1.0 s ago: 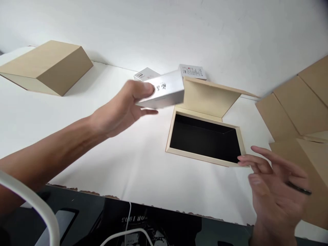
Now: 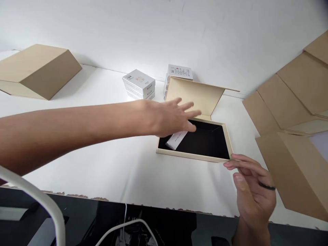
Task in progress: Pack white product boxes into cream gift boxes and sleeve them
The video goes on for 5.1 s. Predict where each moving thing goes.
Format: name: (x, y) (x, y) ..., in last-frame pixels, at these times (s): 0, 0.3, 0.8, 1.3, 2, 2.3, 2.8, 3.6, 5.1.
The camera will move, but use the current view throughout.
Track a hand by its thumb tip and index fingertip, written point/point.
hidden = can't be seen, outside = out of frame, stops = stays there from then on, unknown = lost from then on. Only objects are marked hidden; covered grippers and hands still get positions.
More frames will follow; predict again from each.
small white product box: (139, 81) (139, 81) (139, 81) (143, 80) (157, 91) (179, 129) (177, 141) (173, 141) (173, 141)
small white product box: (140, 92) (140, 92) (140, 92) (140, 92) (140, 92) (140, 92) (140, 92) (140, 92) (135, 101)
left hand: (169, 126)/(188, 132) (175, 140)/(175, 133) (178, 162)/(186, 145) (157, 94)/(144, 69) (170, 85)/(160, 80) (190, 102)/(174, 117) (180, 124)/(175, 119) (179, 112)/(173, 97) (131, 112)/(126, 100)
right hand: (233, 174)/(238, 167) (230, 176)/(231, 170) (218, 169)/(224, 160) (209, 173)/(221, 157) (206, 173)/(222, 156) (207, 173)/(223, 156) (207, 173)/(222, 155) stops

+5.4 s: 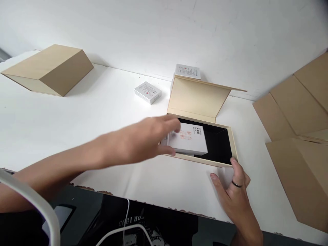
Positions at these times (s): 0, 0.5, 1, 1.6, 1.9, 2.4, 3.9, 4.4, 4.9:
tan gift box with hinged lid: (198, 131) (198, 131) (198, 131) (198, 131) (198, 131) (198, 131) (198, 131) (201, 133) (201, 140)
small white product box: (188, 139) (215, 153) (210, 149) (210, 149) (210, 149) (210, 149) hidden hidden hidden
small white product box: (148, 92) (148, 92) (149, 91) (153, 105) (156, 108) (175, 106) (216, 148) (216, 148) hidden
left hand: (174, 151)/(174, 137) (224, 167)/(216, 153) (156, 105)/(141, 87) (158, 90)/(147, 100) (165, 103)/(151, 93) (168, 124)/(168, 103) (202, 89)/(201, 67) (168, 115)/(178, 115) (158, 160)/(168, 112)
right hand: (212, 177)/(229, 159) (224, 181)/(243, 160) (216, 176)/(239, 160) (222, 180)/(235, 163) (222, 179)/(235, 162) (221, 177)/(232, 160) (222, 178)/(232, 158) unknown

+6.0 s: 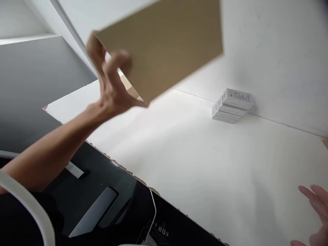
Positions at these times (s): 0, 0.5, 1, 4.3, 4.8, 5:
tan gift box with hinged lid: (164, 44) (128, 70) (124, 70) hidden (123, 71) (123, 71)
tan gift box with hinged lid: hidden hidden hidden hidden (250, 165) (240, 148)
left hand: (150, 81)/(112, 41) (128, 89)/(107, 70) (130, 89)/(105, 72) unknown

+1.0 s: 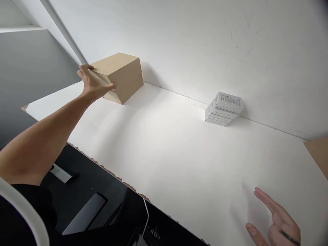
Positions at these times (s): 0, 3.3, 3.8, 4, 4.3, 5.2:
tan gift box with hinged lid: hidden hidden (240, 168) (231, 152) (233, 148) (249, 174)

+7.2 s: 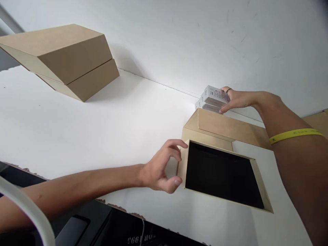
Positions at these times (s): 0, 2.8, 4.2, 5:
small white product box: (216, 95) (233, 181) (203, 175) (203, 175)
small white product box: (213, 105) (131, 131) hidden (171, 137)
left hand: (183, 182)/(181, 164) (226, 194)/(231, 175) unknown
right hand: (219, 111)/(220, 94) (246, 231)/(271, 200) (223, 214)/(251, 206) (223, 208)/(267, 207)

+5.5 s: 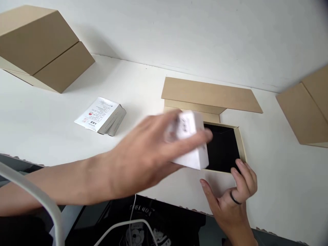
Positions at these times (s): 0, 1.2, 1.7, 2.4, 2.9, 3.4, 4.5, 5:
small white product box: (189, 139) (171, 134) stops
small white product box: (98, 113) (99, 115) (98, 111) (179, 146) (205, 138) (227, 145) (222, 155) (219, 155)
left hand: (177, 155)/(202, 133) (109, 133)/(72, 120) (103, 108)/(91, 92) (170, 161)/(170, 128) (193, 155)/(194, 145) (218, 157)/(230, 141) (212, 180)/(207, 150) (203, 175)/(199, 147)

